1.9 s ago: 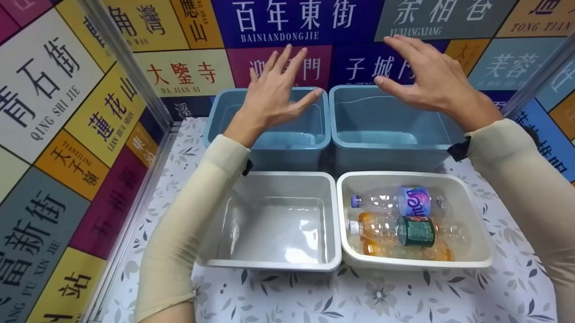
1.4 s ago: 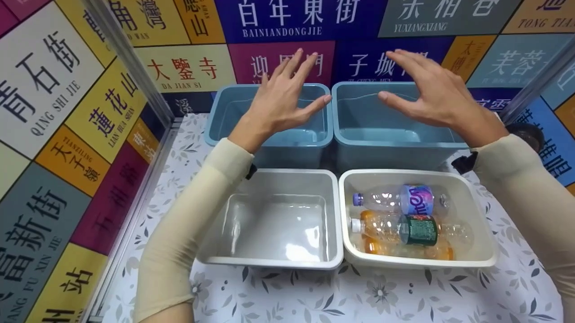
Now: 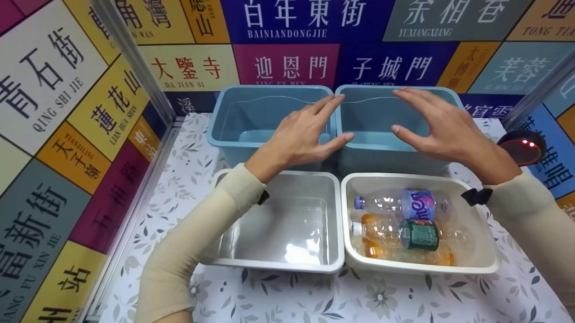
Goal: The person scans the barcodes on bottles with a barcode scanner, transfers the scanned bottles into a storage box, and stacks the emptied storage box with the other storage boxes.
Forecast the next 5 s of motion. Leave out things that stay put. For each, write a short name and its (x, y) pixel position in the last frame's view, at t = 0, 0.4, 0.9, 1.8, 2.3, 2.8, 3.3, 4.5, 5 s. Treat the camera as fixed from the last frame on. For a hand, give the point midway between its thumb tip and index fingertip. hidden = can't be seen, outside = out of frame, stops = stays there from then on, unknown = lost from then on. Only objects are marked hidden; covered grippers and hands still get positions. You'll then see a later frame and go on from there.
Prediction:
left hand: (353, 111) (363, 125) (368, 139) (368, 156) (370, 160) (371, 166) (369, 175) (365, 178) (366, 179)
right hand: (400, 110) (397, 121) (398, 135) (415, 157) (416, 167) (420, 179) (420, 182) (411, 204) (409, 204)

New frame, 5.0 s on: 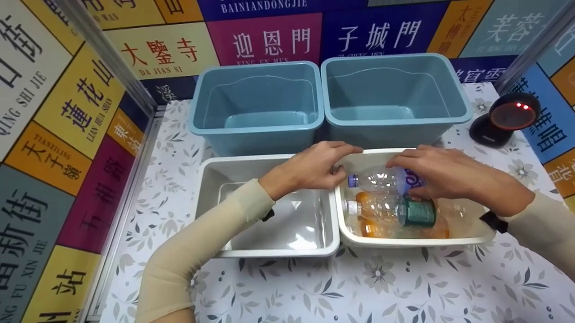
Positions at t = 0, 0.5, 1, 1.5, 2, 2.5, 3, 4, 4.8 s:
clear bottle with purple label and cap: (398, 180) (398, 180) (402, 178) (410, 174) (417, 167) (427, 149) (447, 133) (494, 113) (511, 114)
right hand: (402, 179) (401, 179) (405, 176) (410, 175) (418, 166) (429, 148) (451, 132) (500, 109) (520, 110)

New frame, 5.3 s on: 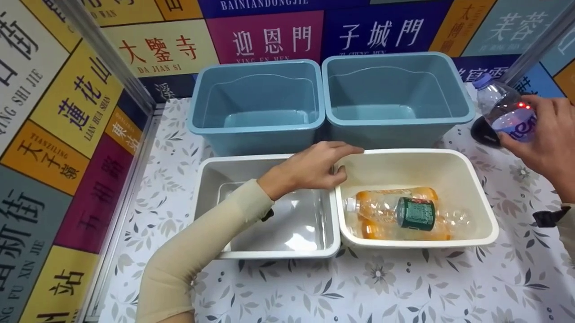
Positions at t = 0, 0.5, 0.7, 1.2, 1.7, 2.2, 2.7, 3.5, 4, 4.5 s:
clear bottle with purple label and cap: (509, 115) (510, 115) (511, 115) (513, 110) (500, 106) (490, 96) (472, 88) (440, 84) (425, 83) (413, 84)
right hand: (521, 112) (522, 112) (524, 112) (524, 108) (511, 104) (502, 95) (485, 87) (449, 81) (432, 81) (419, 81)

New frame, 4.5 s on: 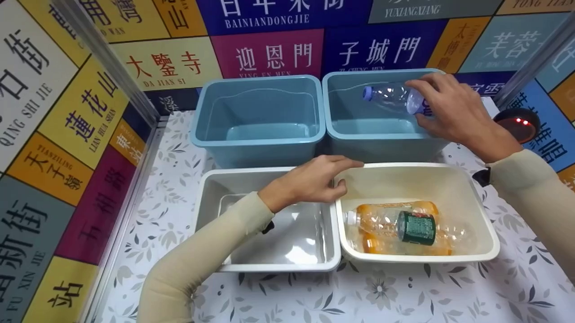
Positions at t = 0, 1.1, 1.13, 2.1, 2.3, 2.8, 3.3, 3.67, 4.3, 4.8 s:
clear bottle with purple label and cap: (411, 100) (387, 99) (387, 99) (381, 105) (380, 105) (375, 107) (360, 126) stops
right hand: (417, 97) (395, 96) (395, 96) (388, 105) (386, 106) (383, 109) (381, 107) (383, 109) (387, 107) (396, 106)

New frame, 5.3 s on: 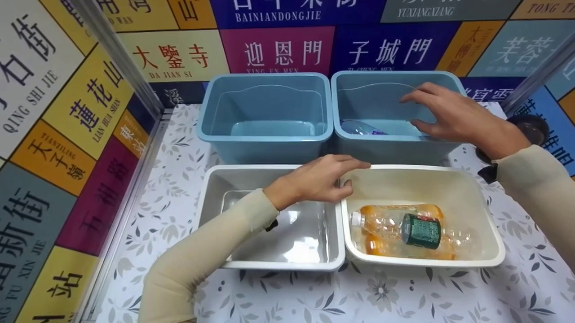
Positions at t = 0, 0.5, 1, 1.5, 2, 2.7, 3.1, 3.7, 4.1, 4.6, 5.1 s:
right hand: (411, 111) (414, 120) (413, 132) (412, 143) (412, 154) (410, 167) (406, 174) (405, 186) (403, 193) (399, 201) (398, 204)

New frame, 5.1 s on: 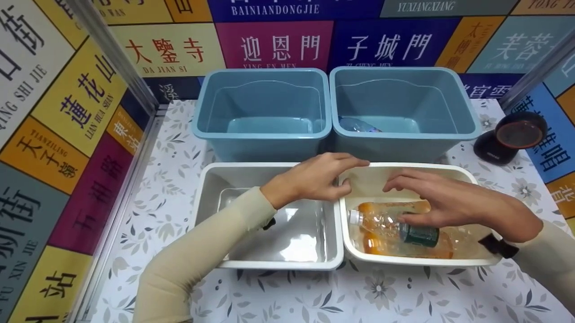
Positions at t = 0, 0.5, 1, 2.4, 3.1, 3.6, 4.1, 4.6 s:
clear bottle with green label and white cap: (411, 229) (408, 219) (408, 218) (415, 207) (421, 202) (427, 197) (434, 187) (445, 176)
right hand: (397, 202) (394, 215) (393, 216) (402, 205) (408, 201) (415, 193) (423, 185) (434, 173)

